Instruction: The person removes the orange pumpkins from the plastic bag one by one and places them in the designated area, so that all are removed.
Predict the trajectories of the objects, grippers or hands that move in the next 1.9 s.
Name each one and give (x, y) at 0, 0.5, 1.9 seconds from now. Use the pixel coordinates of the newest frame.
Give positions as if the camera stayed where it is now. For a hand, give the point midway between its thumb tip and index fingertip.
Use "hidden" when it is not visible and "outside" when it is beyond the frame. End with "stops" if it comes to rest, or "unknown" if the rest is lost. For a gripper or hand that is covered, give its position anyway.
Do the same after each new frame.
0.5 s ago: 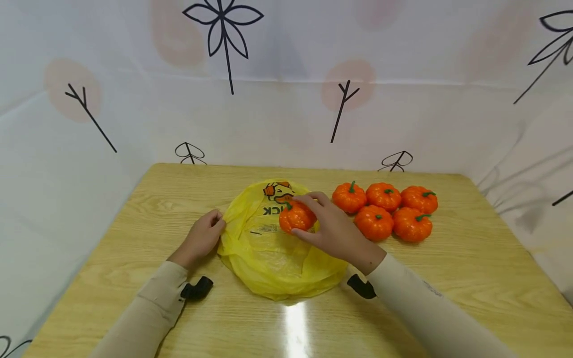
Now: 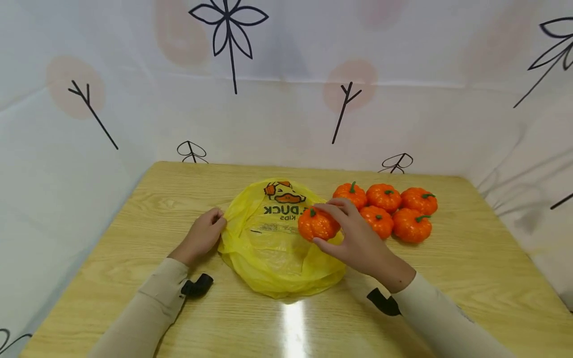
small orange pumpkin: (318, 224) (353, 234) (398, 256)
right hand: (322, 225) (358, 237) (404, 261)

